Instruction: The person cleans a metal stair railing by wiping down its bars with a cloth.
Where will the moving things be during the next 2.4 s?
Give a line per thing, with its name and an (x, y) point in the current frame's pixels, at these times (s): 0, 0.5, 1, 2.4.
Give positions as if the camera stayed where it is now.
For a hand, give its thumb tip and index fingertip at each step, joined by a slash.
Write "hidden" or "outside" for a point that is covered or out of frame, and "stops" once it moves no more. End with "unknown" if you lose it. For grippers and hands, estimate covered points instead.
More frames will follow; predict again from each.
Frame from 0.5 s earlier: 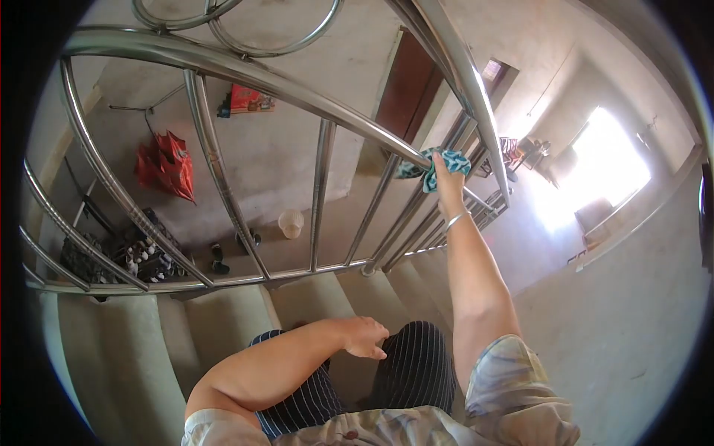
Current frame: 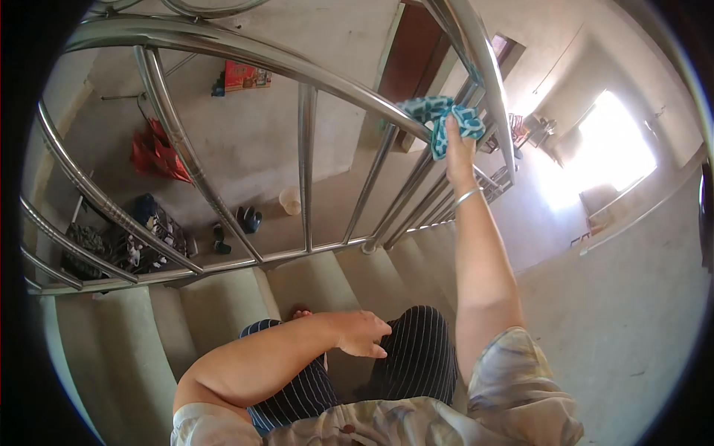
teal patterned cloth: (450, 123) (418, 184) (399, 198) (397, 173)
left hand: (385, 356)/(393, 334) (382, 353)/(384, 329) (387, 351)/(387, 329) (377, 351)/(378, 329)
right hand: (450, 117)/(447, 118) (410, 182)/(414, 179) (393, 189)/(395, 192) (377, 183)/(378, 175)

